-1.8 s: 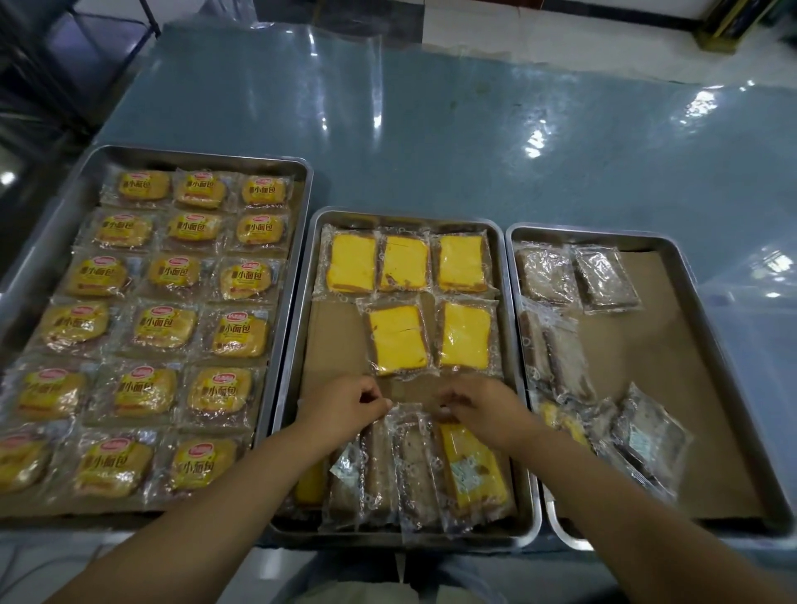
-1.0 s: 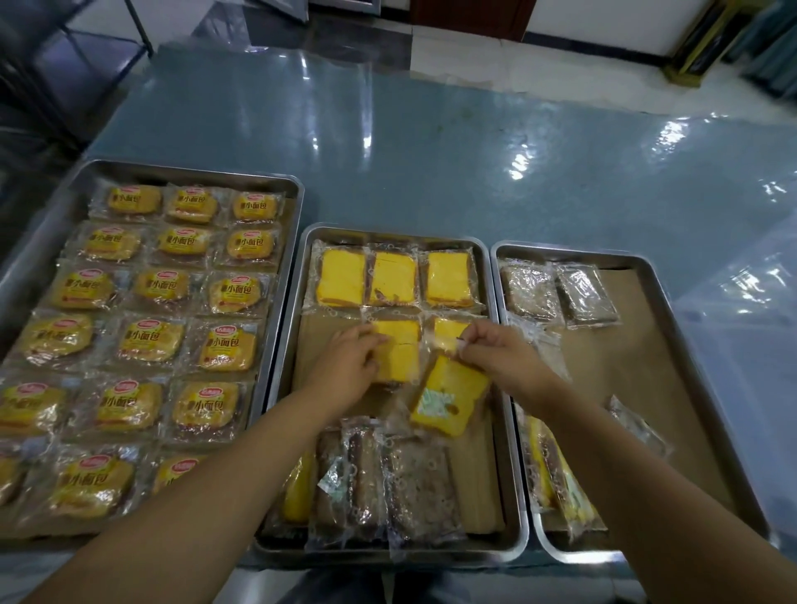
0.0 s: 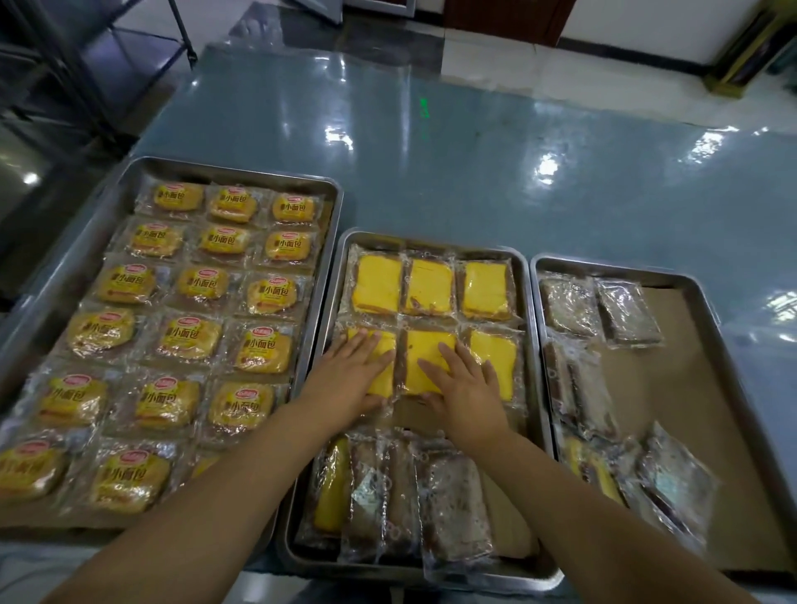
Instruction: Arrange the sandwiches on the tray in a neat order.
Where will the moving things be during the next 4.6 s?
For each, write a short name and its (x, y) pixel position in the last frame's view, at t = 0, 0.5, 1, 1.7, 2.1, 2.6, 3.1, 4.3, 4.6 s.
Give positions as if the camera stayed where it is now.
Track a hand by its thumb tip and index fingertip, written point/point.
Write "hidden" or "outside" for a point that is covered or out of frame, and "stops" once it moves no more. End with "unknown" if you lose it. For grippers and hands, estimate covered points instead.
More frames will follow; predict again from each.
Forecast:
wrapped brown sandwich: (456, 504) (456, 504) (464, 513) (660, 431) (740, 357) (731, 314) (696, 315) (683, 321) (683, 321)
wrapped brown sandwich: (590, 391) (590, 391) (590, 391) (590, 391) (590, 391) (590, 391) (590, 391) (693, 385) (724, 393)
left hand: (386, 393)/(395, 340) (417, 386)/(428, 343) (418, 387)/(431, 351) (620, 404)/(600, 375) (689, 342)/(682, 334) (644, 346)/(655, 306) (637, 350)/(650, 306) (665, 344)/(679, 346) (602, 336)/(601, 324)
right hand: (425, 389)/(421, 358) (468, 395)/(472, 365) (470, 452)/(456, 423) (618, 406)/(650, 401) (706, 381)/(719, 357) (738, 328)/(747, 304) (680, 351)/(676, 322) (687, 392)/(681, 383) (735, 397)/(728, 399)

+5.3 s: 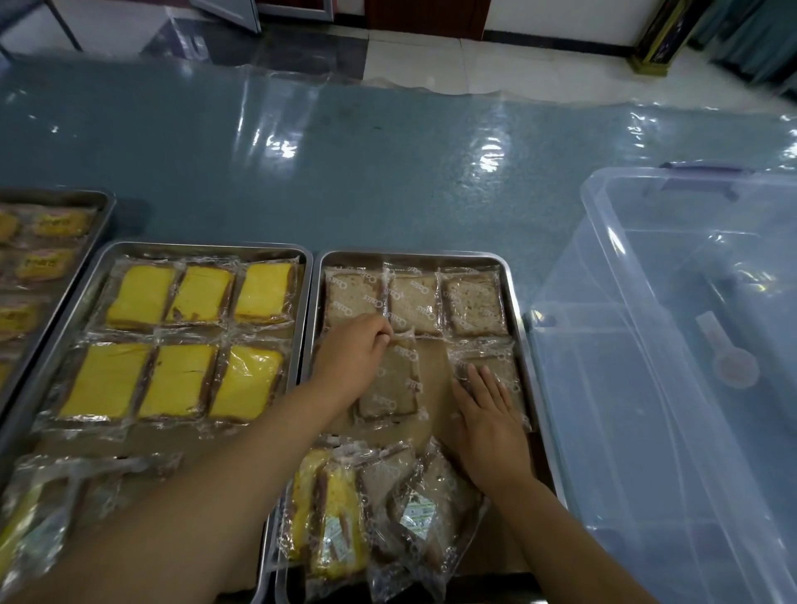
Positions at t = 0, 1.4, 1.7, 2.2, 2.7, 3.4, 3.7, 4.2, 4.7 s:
wrapped brown sandwich: (387, 380) (419, 388) stops
wrapped brown sandwich: (435, 506) (435, 506) (427, 512) (420, 455) (335, 380) (352, 383) stops
wrapped brown sandwich: (384, 496) (384, 496) (384, 496) (384, 496) (384, 496) (384, 496) (384, 496) (421, 508) (489, 485)
left hand: (386, 332)/(392, 338) (406, 444)/(399, 426) (392, 465)/(384, 456) (338, 406)/(352, 400) (293, 364)/(292, 340) (360, 409)/(367, 360) (365, 419)/(372, 377) (406, 463)/(404, 451) (400, 472)/(403, 458)
right hand: (457, 406)/(453, 373) (449, 461)/(449, 454) (458, 470)/(459, 471) (435, 402)/(438, 418) (332, 432)/(327, 422) (399, 416)/(392, 376) (420, 452)/(414, 435) (449, 483)/(447, 492) (448, 522)/(445, 466)

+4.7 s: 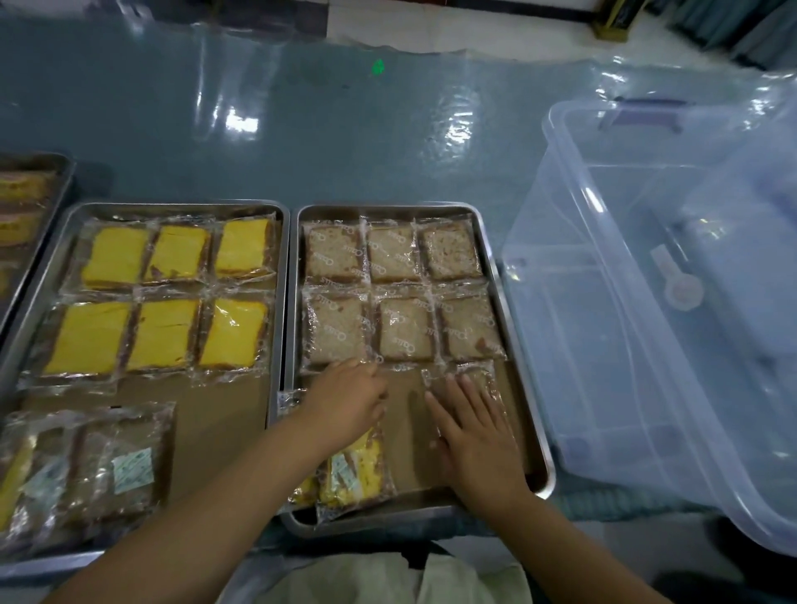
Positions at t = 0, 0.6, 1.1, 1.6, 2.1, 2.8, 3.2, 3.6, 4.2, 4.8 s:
wrapped brown sandwich: (471, 405) (477, 413) (486, 419) stops
wrapped yellow sandwich: (352, 467) (348, 460) (340, 485) (155, 405) (194, 441) (204, 441) stops
wrapped yellow sandwich: (305, 489) (305, 489) (305, 489) (305, 489) (305, 489) (305, 489) (305, 489) (305, 489) (305, 489) (317, 458)
wrapped brown sandwich: (122, 466) (122, 466) (122, 466) (122, 466) (122, 466) (122, 466) (164, 457) (311, 402) (409, 430) (409, 421)
left hand: (388, 399)/(391, 389) (346, 400)/(349, 384) (320, 442)/(334, 392) (136, 371)/(124, 374) (182, 509)/(192, 501) (11, 454)/(40, 429) (57, 440)/(77, 426) (224, 415)/(233, 391) (384, 476)/(405, 434) (288, 440)/(292, 391)
right hand: (434, 438)/(429, 391) (437, 437)/(434, 400) (355, 441)/(349, 448) (197, 393)/(185, 399) (223, 467)/(206, 452) (122, 499)/(126, 461) (104, 483)/(158, 438) (304, 432)/(326, 390) (444, 458)/(443, 417) (380, 466)/(371, 451)

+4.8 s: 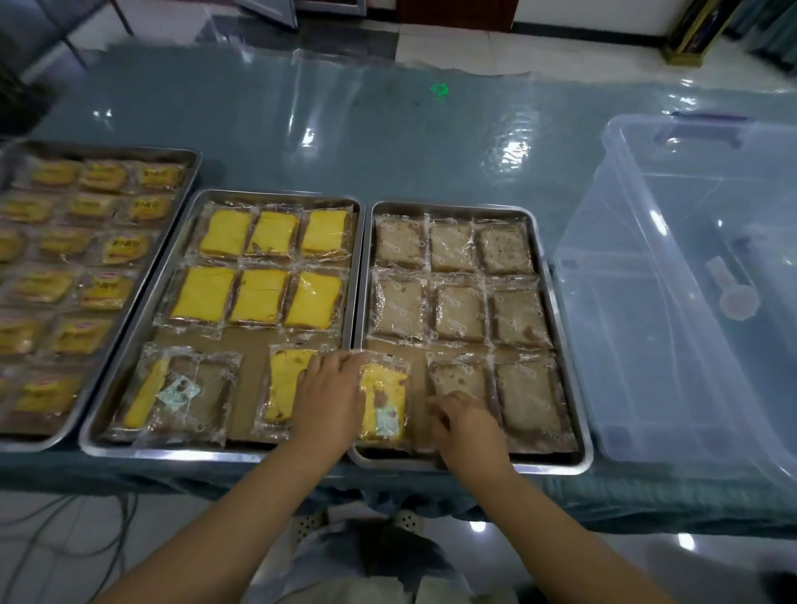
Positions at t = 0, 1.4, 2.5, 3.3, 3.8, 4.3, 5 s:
wrapped yellow sandwich: (381, 401) (285, 350) (222, 390) (228, 396) stops
wrapped brown sandwich: (191, 397) (202, 389) (128, 340) (227, 340) (393, 366) (395, 395) (395, 380)
left hand: (359, 384)/(364, 345) (188, 399)/(141, 372) (98, 344)/(74, 324) (182, 312)/(185, 314) (357, 388)/(377, 369) (417, 406)/(427, 357) (464, 419)/(468, 356)
right hand: (433, 417)/(425, 406) (294, 351)/(296, 355) (231, 390)/(240, 379) (244, 345)/(263, 327) (420, 374)/(408, 381) (461, 417)/(449, 392) (504, 413)/(500, 390)

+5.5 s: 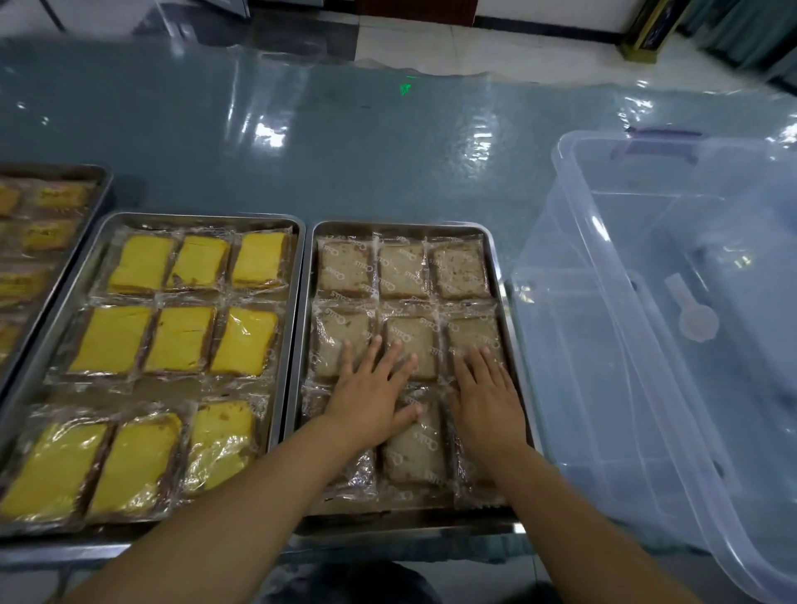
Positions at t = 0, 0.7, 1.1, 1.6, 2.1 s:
wrapped yellow sandwich: (220, 445) (220, 445) (204, 447) stops
wrapped yellow sandwich: (137, 465) (137, 465) (136, 463) (134, 458) (120, 460)
left hand: (424, 401)/(415, 347) (289, 387)/(278, 336) (117, 471)/(109, 408) (121, 460)/(118, 390) (149, 406)/(152, 346)
right hand: (449, 379)/(459, 344) (328, 389)/(324, 359) (182, 466)/(163, 440) (155, 448)/(152, 420) (186, 388)/(198, 349)

